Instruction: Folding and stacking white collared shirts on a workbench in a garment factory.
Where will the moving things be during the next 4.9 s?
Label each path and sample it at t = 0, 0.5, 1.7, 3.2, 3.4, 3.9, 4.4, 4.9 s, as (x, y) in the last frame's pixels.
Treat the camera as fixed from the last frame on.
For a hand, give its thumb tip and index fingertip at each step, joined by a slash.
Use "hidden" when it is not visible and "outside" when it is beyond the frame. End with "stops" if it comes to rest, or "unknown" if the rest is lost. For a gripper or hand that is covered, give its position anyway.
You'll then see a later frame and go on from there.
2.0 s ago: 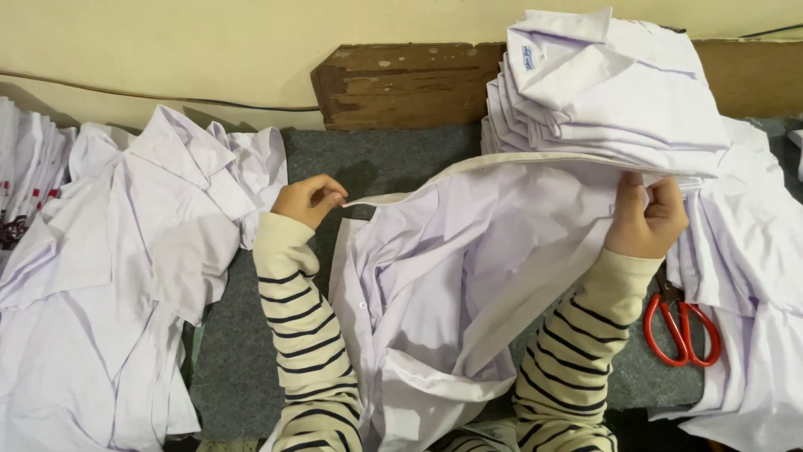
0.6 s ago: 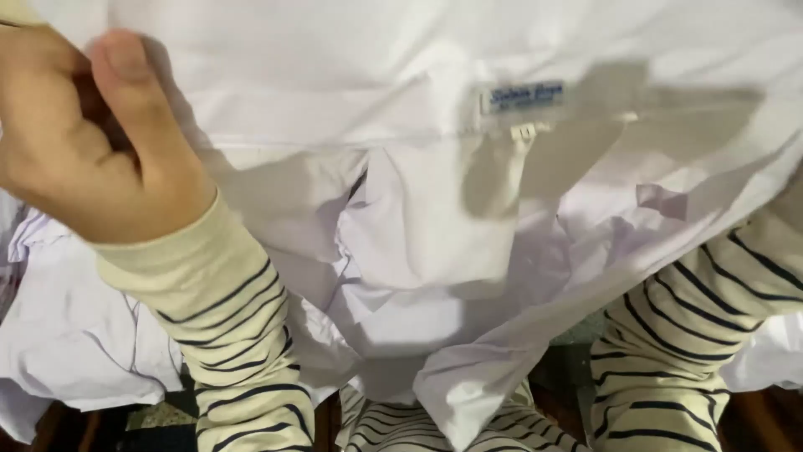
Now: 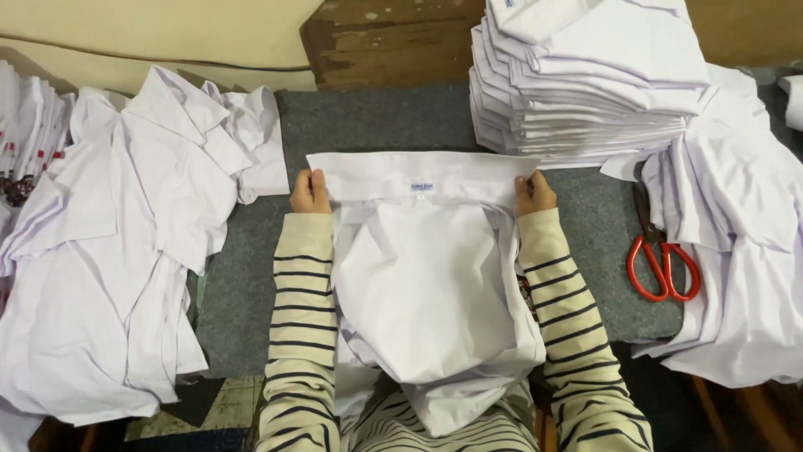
left hand: (315, 170)/(315, 176) (344, 183)/(327, 184) (326, 178)/(318, 178) (344, 189)/(330, 174) (343, 190)/(332, 180) (343, 190)/(331, 191) stops
right hand: (521, 177)/(525, 177) (535, 177)/(559, 159) (509, 183)/(515, 186) (508, 191)/(516, 173) (510, 187)/(514, 178) (511, 183)/(516, 185) stops

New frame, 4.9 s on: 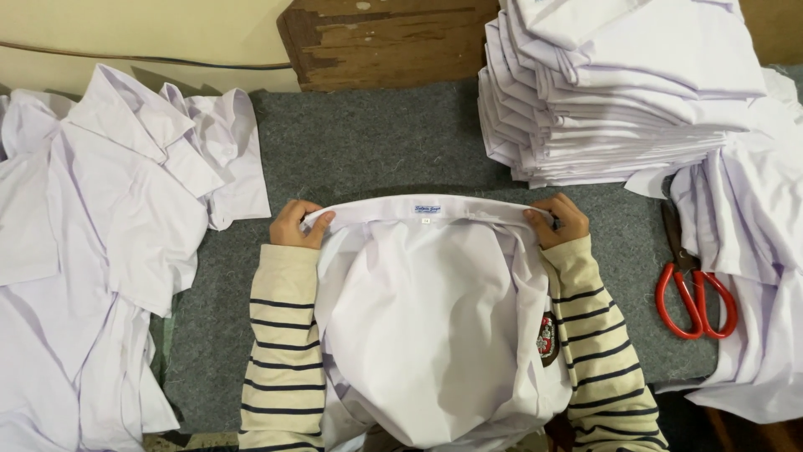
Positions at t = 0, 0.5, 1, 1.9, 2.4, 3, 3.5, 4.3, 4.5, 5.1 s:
white collared shirt with badge: (433, 314) (432, 313) (431, 312) (433, 313) (432, 312) (433, 313) (432, 313) (431, 319) (423, 329) (420, 322)
left hand: (332, 212)/(319, 213) (333, 211)/(319, 212) (332, 211)/(319, 211) (332, 212)/(320, 212) (332, 212)/(319, 212) (332, 213)/(319, 212) (332, 213)/(320, 211) (324, 204)/(312, 193) (406, 221)/(406, 223) (438, 207)/(434, 197)
right hand: (526, 207)/(531, 209) (525, 207)/(530, 210) (525, 207)/(529, 209) (525, 207)/(531, 209) (525, 207)/(530, 210) (526, 207)/(530, 209) (525, 207)/(530, 209) (528, 207)/(533, 209) (518, 219)/(523, 220) (539, 391)/(557, 359)

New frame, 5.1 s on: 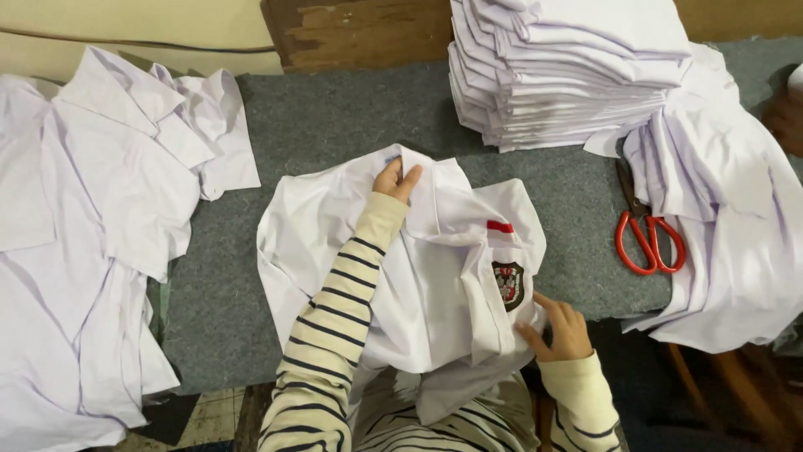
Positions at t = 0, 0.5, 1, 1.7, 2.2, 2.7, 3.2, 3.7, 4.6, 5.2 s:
white collared shirt with badge: (408, 276) (395, 276) (418, 263) (431, 266) (426, 271) (425, 275) (426, 271) (423, 266) (436, 265) (429, 267)
left hand: (419, 169)/(415, 163) (403, 162)/(408, 152) (425, 171)/(421, 166) (437, 160)/(429, 153) (432, 163)/(428, 154) (435, 165)/(431, 154) (438, 164)/(434, 152) (404, 158)/(404, 143) (432, 273)/(423, 241) (357, 169)/(353, 164)
right hand: (520, 327)/(534, 299) (511, 281)/(535, 257) (641, 195)/(672, 206) (452, 162)/(452, 156) (453, 159)/(455, 159) (453, 168)/(458, 167) (444, 165)/(448, 162) stops

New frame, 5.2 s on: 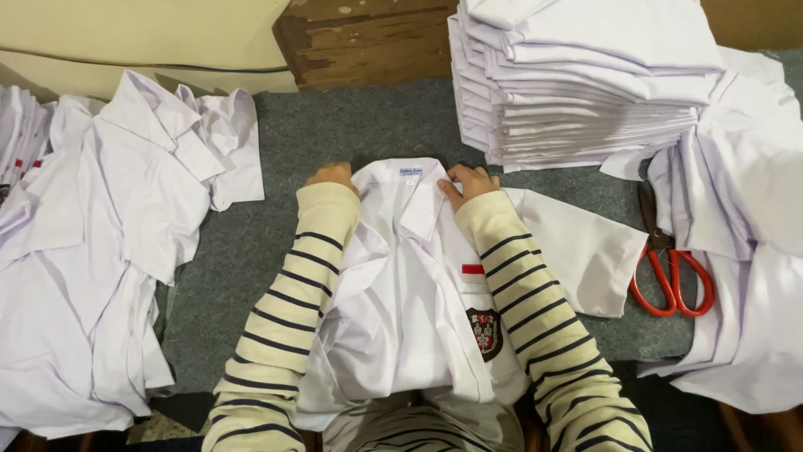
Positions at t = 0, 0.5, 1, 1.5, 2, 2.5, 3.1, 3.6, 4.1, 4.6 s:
left hand: (352, 187)/(349, 181) (403, 200)/(396, 186) (379, 204)/(375, 185) (350, 215)/(347, 204) (336, 316)/(327, 300) (336, 315)/(325, 309) (327, 396)/(294, 387) (413, 439)/(408, 425) (294, 355)/(278, 353) (207, 365)/(192, 359)
right hand: (440, 181)/(448, 179) (439, 182)/(448, 180) (437, 185)/(449, 166) (412, 207)/(419, 203) (419, 199)/(425, 193) (418, 199)/(423, 195) (413, 199)/(420, 196) (415, 197)/(421, 196) (413, 201)/(420, 198) (411, 205)/(418, 204)

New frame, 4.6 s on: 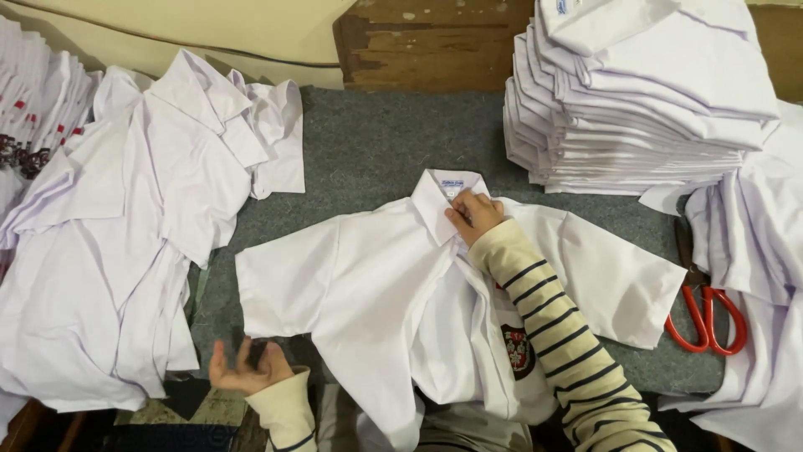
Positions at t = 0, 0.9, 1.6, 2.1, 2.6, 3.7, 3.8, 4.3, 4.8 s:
white collared shirt with badge: (445, 301) (438, 294) stops
left hand: (238, 347)/(222, 341) (409, 184)/(408, 183) (409, 188)/(406, 186) (406, 189)/(405, 184) (409, 189)/(406, 188) (409, 191)/(408, 189) (410, 191)/(407, 188) (407, 183)/(400, 183) (413, 192)/(405, 188)
right hand: (449, 209)/(455, 209) (426, 172)/(434, 174) (431, 170)/(432, 172) (429, 175)/(431, 174) (428, 175)/(430, 178) (431, 172)/(432, 174) (430, 173)/(431, 174) (426, 172)/(432, 171) (447, 161)/(454, 159)

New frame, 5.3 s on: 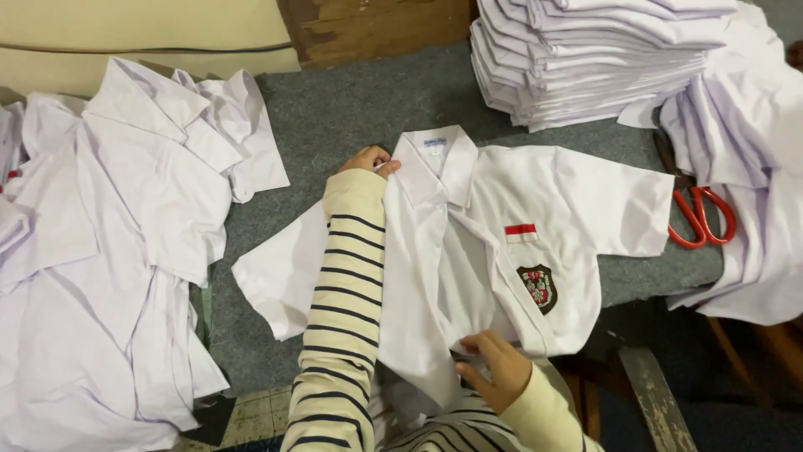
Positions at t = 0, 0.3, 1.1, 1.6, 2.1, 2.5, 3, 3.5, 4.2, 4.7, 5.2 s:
left hand: (396, 164)/(388, 163) (398, 163)/(388, 163) (392, 157)/(385, 153) (431, 178)/(424, 180) (435, 175)/(433, 161) (454, 181)/(432, 187) (448, 143)/(443, 151) (432, 162)/(428, 167) (438, 168)/(432, 165) (464, 136)/(444, 144) (463, 142)/(446, 139)
right hand: (459, 363)/(463, 347) (453, 391)/(463, 365) (483, 409)/(489, 370) (483, 404)/(491, 397) (521, 401)/(521, 372) (525, 361)/(543, 343) (532, 390)/(524, 374) (526, 409)/(512, 382) (647, 211)/(666, 213) (683, 190)/(707, 173) (667, 192)/(693, 168)

